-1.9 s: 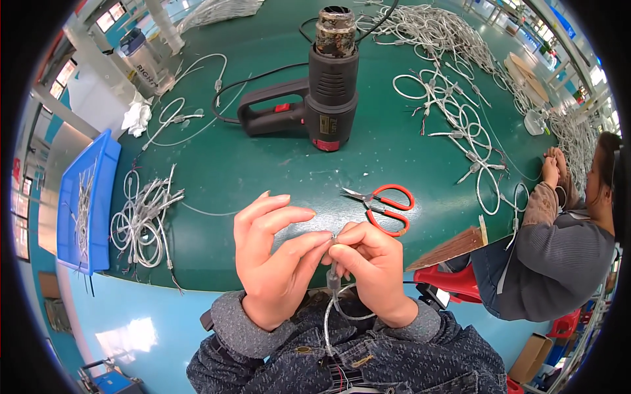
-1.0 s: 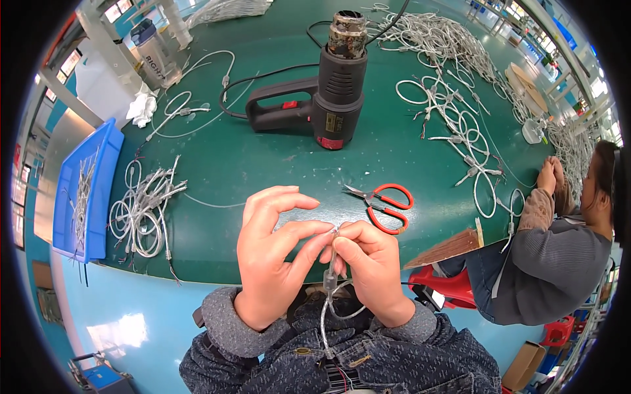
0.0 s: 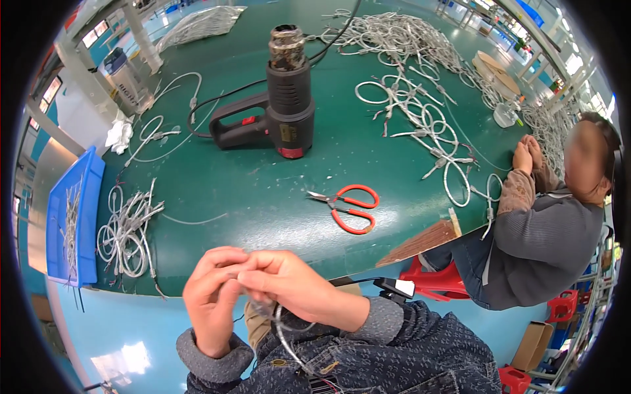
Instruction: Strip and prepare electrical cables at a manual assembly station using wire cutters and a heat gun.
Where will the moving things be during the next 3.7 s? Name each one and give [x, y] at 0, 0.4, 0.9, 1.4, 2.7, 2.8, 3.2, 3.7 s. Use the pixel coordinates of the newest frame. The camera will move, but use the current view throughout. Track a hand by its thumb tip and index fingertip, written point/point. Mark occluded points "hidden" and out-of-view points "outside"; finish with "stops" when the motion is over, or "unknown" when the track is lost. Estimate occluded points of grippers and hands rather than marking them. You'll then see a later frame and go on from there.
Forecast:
silver braided cable with clear connector: [277, 320] [170, 323] [194, 285] [191, 285] [232, 250] [232, 252] [235, 254] [241, 257]
red-handled scissors: [344, 206] [342, 204] [347, 203] [353, 196] [303, 231] stops
thin clear heat-shrink tube: [193, 222] [193, 222] [193, 222] hidden [237, 227] [237, 227] [240, 230] [248, 235]
left hand: [239, 279]/[241, 263] [135, 218]/[152, 218] [214, 222]/[210, 214] [213, 218]/[209, 214] [269, 196]/[275, 195] [269, 196]/[274, 195] [271, 197]/[275, 198] [274, 205]/[278, 206]
right hand: [243, 269]/[233, 277] [353, 205]/[341, 182] [376, 212]/[357, 189] [370, 201]/[356, 180] [291, 237]/[292, 219] [289, 236]/[292, 217] [289, 235]/[292, 218] [289, 236]/[292, 225]

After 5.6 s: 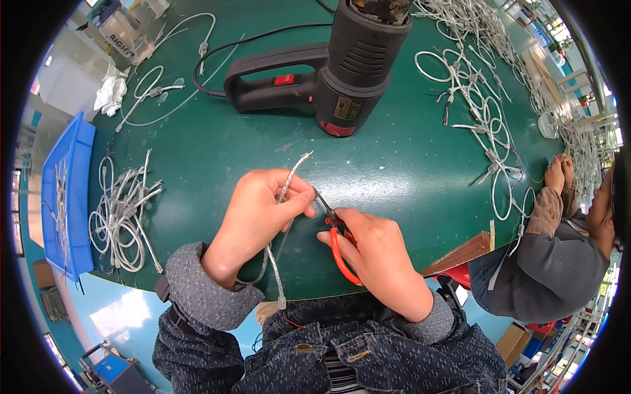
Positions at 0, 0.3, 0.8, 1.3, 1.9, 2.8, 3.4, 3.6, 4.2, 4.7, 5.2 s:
silver braided cable with clear connector: [270, 255] [267, 252] [226, 260] [245, 362] [281, 354] [324, 292] [327, 293] [323, 288] [329, 288] [330, 288] [296, 291]
red-handled scissors: [337, 234] [357, 230] [404, 210] [432, 190] stops
thin clear heat-shrink tube: [283, 240] [270, 236] [276, 232] stops
left hand: [308, 195]/[309, 198] [296, 186]/[293, 186] [255, 170]/[261, 178] [244, 302]/[261, 306] [284, 293]/[300, 292] [321, 302]/[324, 290] [320, 304]/[324, 299] [316, 301]/[321, 294] [325, 299]/[324, 294] [326, 298]/[326, 294] [287, 289]/[293, 285]
right hand: [327, 236]/[341, 215] [356, 233]/[369, 216] [405, 213]/[412, 195] [344, 190]/[343, 182] [345, 179]/[348, 175] [344, 288]/[341, 282] [343, 287]/[344, 286] [347, 284]/[347, 280] [351, 273]/[346, 275] [349, 277]/[344, 280] [318, 282]/[328, 278]

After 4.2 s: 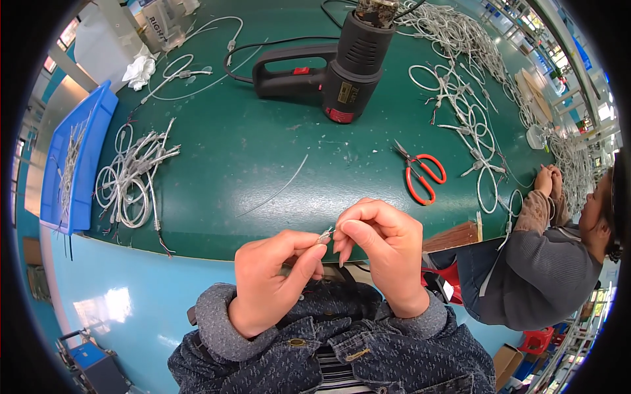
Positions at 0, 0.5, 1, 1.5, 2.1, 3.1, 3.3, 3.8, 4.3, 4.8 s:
silver braided cable with clear connector: [324, 237] [325, 238] [293, 240] [327, 226] [327, 229] [285, 230] [292, 215] [322, 243] [311, 281] [313, 277]
left hand: [319, 249]/[319, 244] [320, 250]/[321, 245] [284, 243]/[290, 241] [320, 237]/[323, 230] [320, 240]/[322, 230] [287, 224]/[296, 217] [288, 222]/[295, 212] [315, 244]/[320, 226] [307, 234]/[315, 224] [309, 237]/[317, 232]
right hand: [345, 222]/[340, 225] [343, 226]/[339, 229] [314, 228]/[324, 225] [346, 228]/[338, 222] [345, 228]/[345, 223] [323, 163]/[317, 154] [323, 219]/[311, 211] [320, 245]/[312, 245] [330, 238]/[314, 249] [326, 243]/[318, 247]

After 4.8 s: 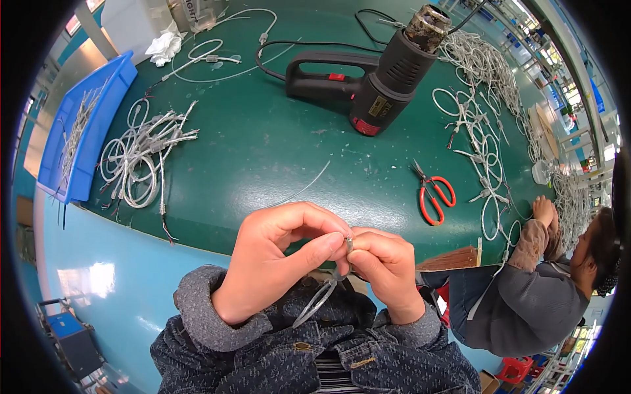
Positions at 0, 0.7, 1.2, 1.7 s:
left hand: [333, 243]/[341, 239] [336, 261]/[338, 260] [345, 261]/[349, 259] [330, 240]/[331, 230]
right hand: [346, 251]/[336, 254] [341, 273]/[339, 272] [338, 273]/[343, 273] [338, 242]/[347, 237]

